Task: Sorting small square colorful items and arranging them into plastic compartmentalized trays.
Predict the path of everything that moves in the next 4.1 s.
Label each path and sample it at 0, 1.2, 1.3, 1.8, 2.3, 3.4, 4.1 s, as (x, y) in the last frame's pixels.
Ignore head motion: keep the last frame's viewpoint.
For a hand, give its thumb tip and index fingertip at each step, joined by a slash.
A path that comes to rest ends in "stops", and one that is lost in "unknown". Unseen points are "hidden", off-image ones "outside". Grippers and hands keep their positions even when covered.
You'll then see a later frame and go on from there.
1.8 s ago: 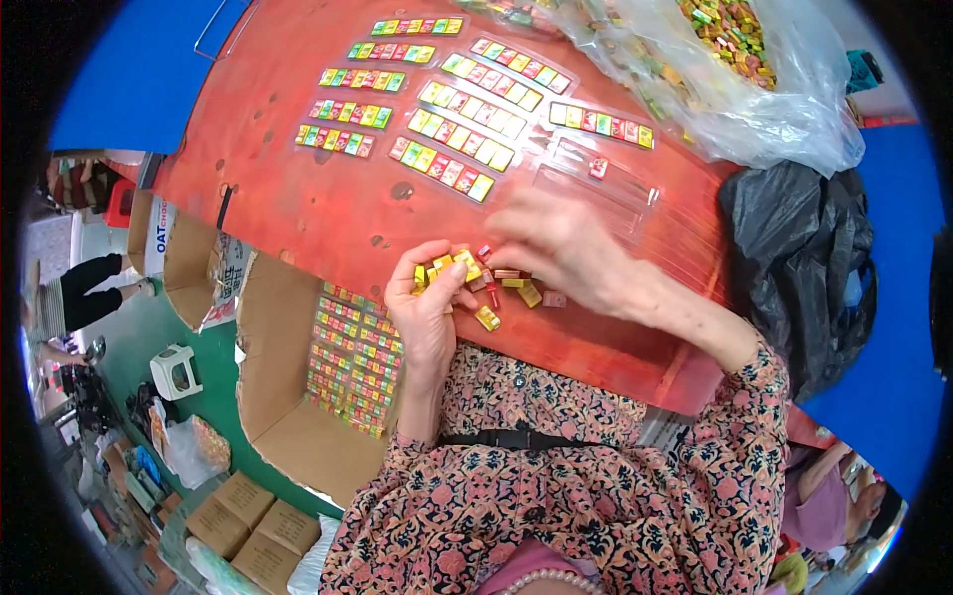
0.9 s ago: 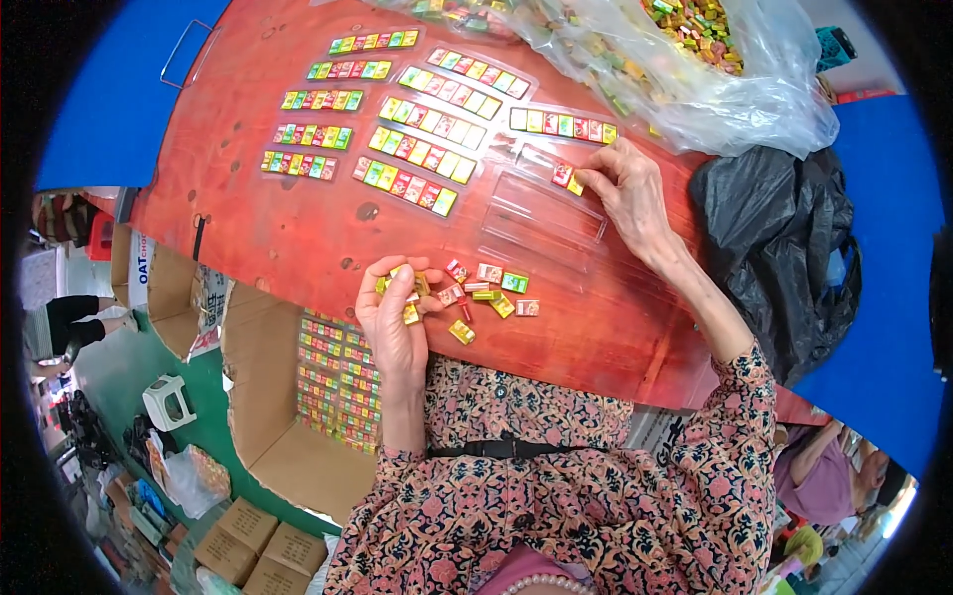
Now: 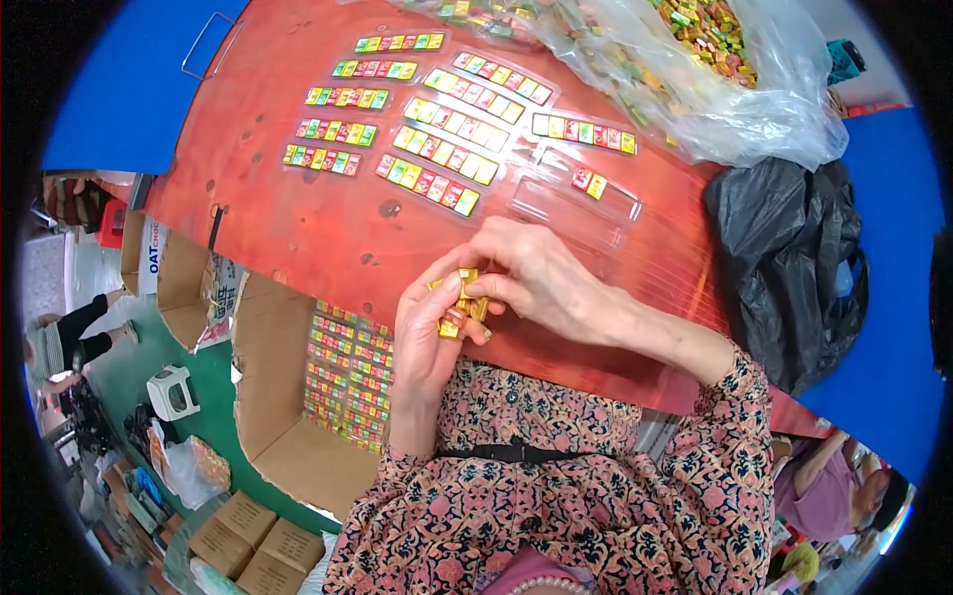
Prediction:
handful of yellow wrapped candies: (459, 302) (437, 336) (442, 338) (462, 330) (431, 321) (421, 296) (452, 294)
yellow wrapped candy: hidden hidden hidden (629, 159) (597, 165) (565, 174) (568, 170)
red wrapped candy: hidden hidden hidden hidden hidden (430, 262) (479, 269)
left hand: (451, 270)/(476, 249) (465, 328)/(460, 307) (471, 331)/(462, 302) (478, 324)/(473, 294) (469, 316)/(459, 289) (424, 266)/(431, 266) (473, 282)/(476, 266)
right hand: (474, 278)/(470, 267) (479, 325)/(481, 307) (486, 316)/(488, 296) (594, 166)/(593, 158) (567, 177)/(559, 161) (574, 169)/(579, 159) (492, 269)/(488, 254)

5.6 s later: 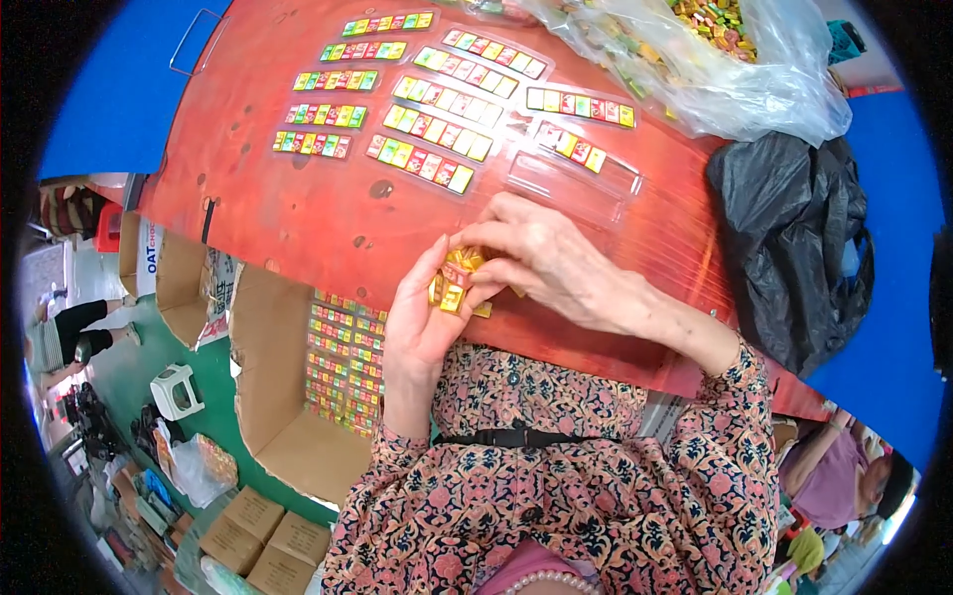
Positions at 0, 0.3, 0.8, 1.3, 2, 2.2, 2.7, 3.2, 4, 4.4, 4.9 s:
handful of yellow wrapped candies: (454, 278) (464, 277) (415, 288) (439, 280) (472, 269) (461, 280) (482, 271) (525, 145) (502, 168) (503, 215) (430, 238)
green wrapped candy: (532, 262) (532, 262) (532, 262) (537, 261) (618, 165) (623, 160) (573, 258) (618, 219) (674, 169) (643, 160) (595, 148)
yellow-green wrapped candy: (502, 274) (502, 274) (502, 274) (502, 274) (505, 269) (505, 268) (534, 260) (628, 166) (637, 162) (544, 214) hidden
left hand: (433, 239)/(466, 231) (441, 236)/(479, 225) (411, 253)/(424, 244) (493, 286)/(489, 263) (490, 279)/(494, 264) (493, 275)/(488, 265) (522, 270)/(517, 256) (539, 160)/(531, 138) (534, 140)/(540, 144) (476, 145)/(537, 165) (415, 199)/(449, 192)
right hand: (487, 266)/(469, 238) (510, 258)/(480, 237) (554, 267)/(554, 247) (553, 266)/(556, 252) (630, 177)/(630, 159) (625, 178)/(618, 156) (539, 267)/(534, 257) (637, 161)/(634, 162) (642, 156)/(634, 153) (554, 203)/(534, 175) (594, 133)/(576, 130)

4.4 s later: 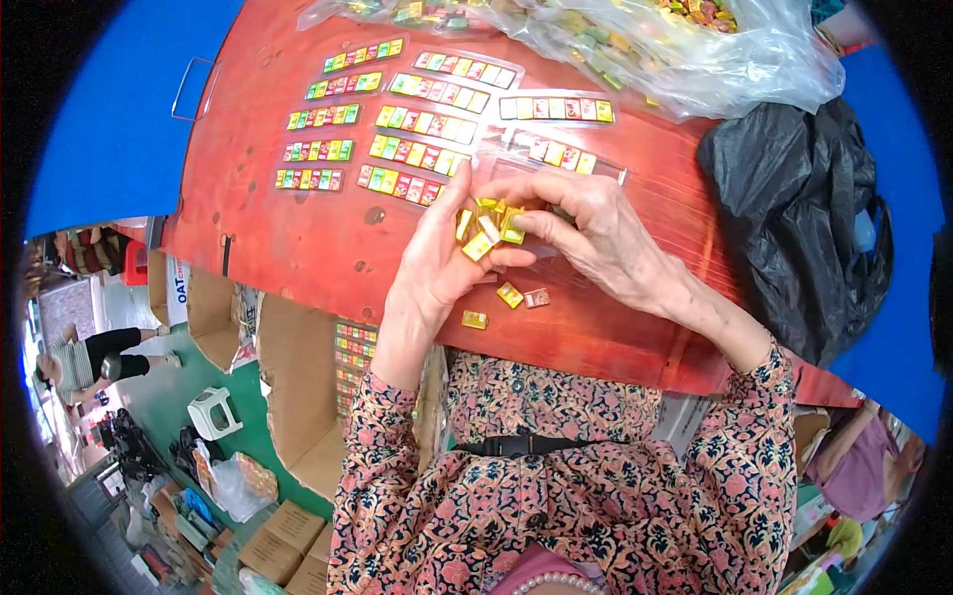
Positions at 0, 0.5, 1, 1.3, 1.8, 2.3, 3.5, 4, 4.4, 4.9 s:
handful of yellow wrapped candies: (485, 229) (420, 258) (397, 289) (398, 288) (399, 284) (399, 283) (428, 219) (496, 161) stops
green wrapped candy: (622, 155) (567, 151) (539, 148) (526, 147) stops
left hand: (451, 165)/(512, 175) (401, 224)/(433, 213) (376, 263)/(397, 249) (379, 261)/(399, 248) (371, 258)/(401, 243) (363, 262)/(399, 243) (470, 216)/(467, 195) (531, 173)/(523, 159) stops
right hand: (525, 213)/(504, 188) (562, 135)/(548, 134) (531, 130)/(525, 118) (531, 136)/(532, 127) (504, 189)/(501, 180) (491, 321)/(488, 308) outside (616, 162)/(609, 149) (609, 167)/(602, 154) (607, 167)/(603, 151)

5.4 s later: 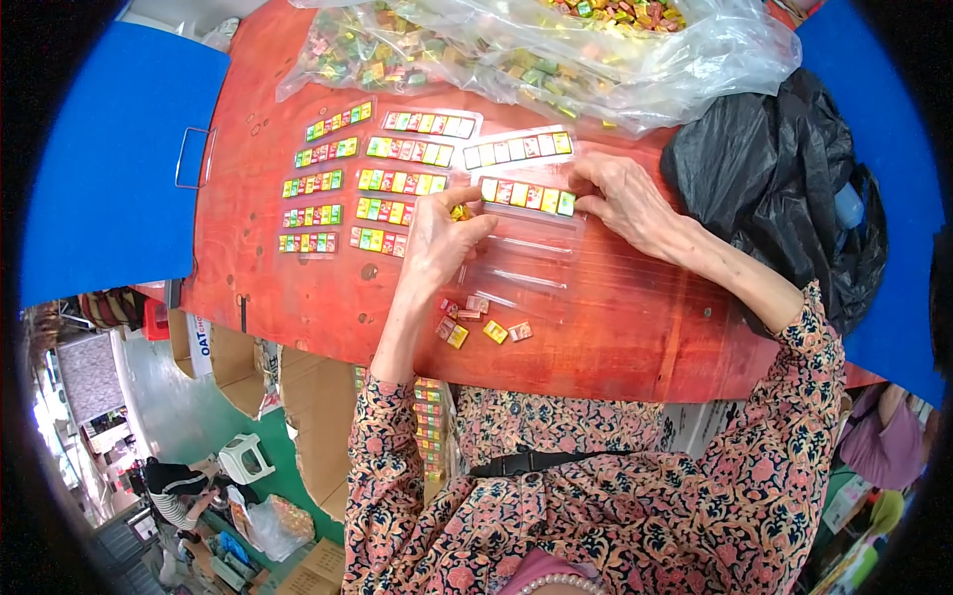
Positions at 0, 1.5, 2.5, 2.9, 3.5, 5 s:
handful of yellow wrapped candies: (460, 213) (466, 262) (464, 306) (444, 310) (426, 312) (435, 337)
yellow wrapped candy: hidden (488, 249) (580, 201) (580, 202) (580, 207) hidden
left hand: (497, 218)/(481, 195) (441, 217)/(486, 221) (435, 266)/(489, 252) (414, 274)/(463, 254) (398, 284)/(439, 259) (418, 305)/(446, 297)
right hand: (585, 198)/(581, 182) (500, 238)/(490, 220) (581, 194)/(583, 179) (578, 191)/(579, 181) (575, 192)/(585, 180) (526, 220)/(525, 212)

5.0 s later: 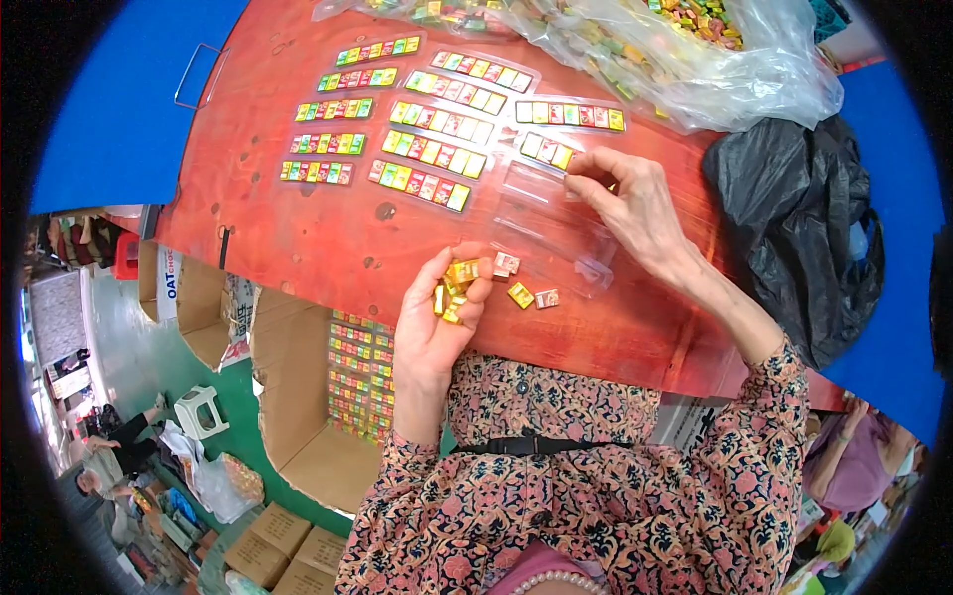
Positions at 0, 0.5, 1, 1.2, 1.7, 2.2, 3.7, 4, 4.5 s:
handful of yellow wrapped candies: (454, 289) (430, 275) (452, 202) hidden hidden hidden hidden (507, 11) (514, 152)
pink wrapped candy: (572, 190) (539, 189) stops
red wrapped candy: hidden hidden hidden hidden hidden hidden outside outside (600, 163)
left hand: (441, 251)/(475, 247) (411, 245)/(440, 237) (447, 159)/(470, 158) (507, 58)/(513, 63) outside (563, 21)/(551, 25) (541, 11)/(536, 10) (540, 13)/(540, 19) (529, 163)/(521, 152)
right hand: (578, 179)/(576, 173) (548, 184)/(560, 180) (643, 0)/outside outside outside outside outside outside (599, 153)/(599, 156)

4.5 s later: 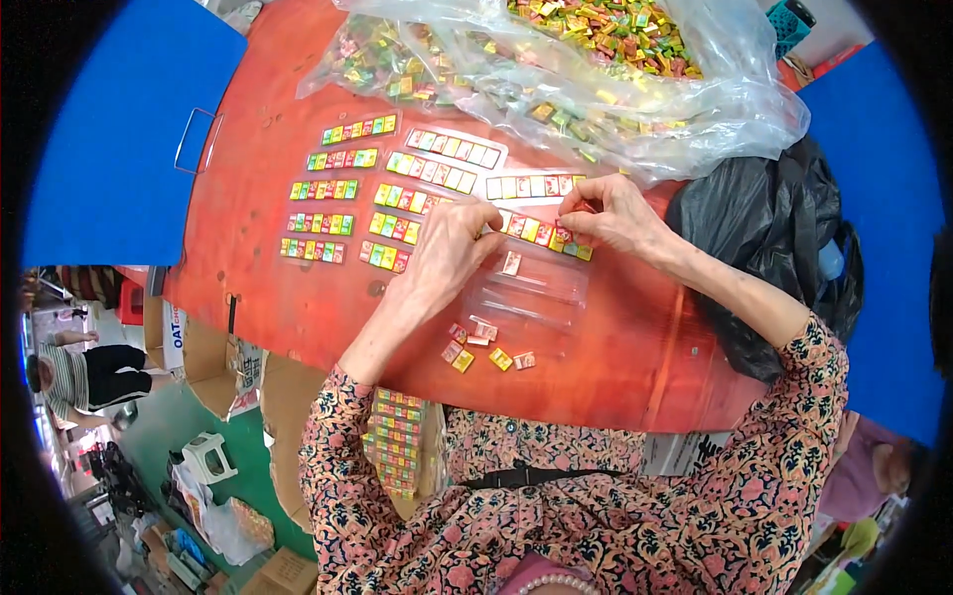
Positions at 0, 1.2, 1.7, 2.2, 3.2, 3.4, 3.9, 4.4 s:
handful of yellow wrapped candies: (485, 229) hidden (486, 265) (489, 267) hidden hidden hidden hidden
red wrapped candy: (564, 232) hidden (549, 273) stops
yellow wrapped candy: hidden hidden hidden (509, 257) (529, 266) stops
left hand: (499, 238)/(492, 228) (514, 263)/(506, 256) (486, 213)/(512, 238) (492, 223)/(510, 223) (514, 262)/(508, 253) (515, 264)/(509, 255) (536, 268)/(512, 261) (534, 270)/(513, 265)
right hand: (564, 220)/(565, 223) (550, 275)/(541, 268) (538, 243)/(541, 249) (512, 262)/(506, 238) (546, 273)/(538, 255) (540, 276)/(525, 254) (632, 37)/(632, 35) (644, 23)/(641, 12)

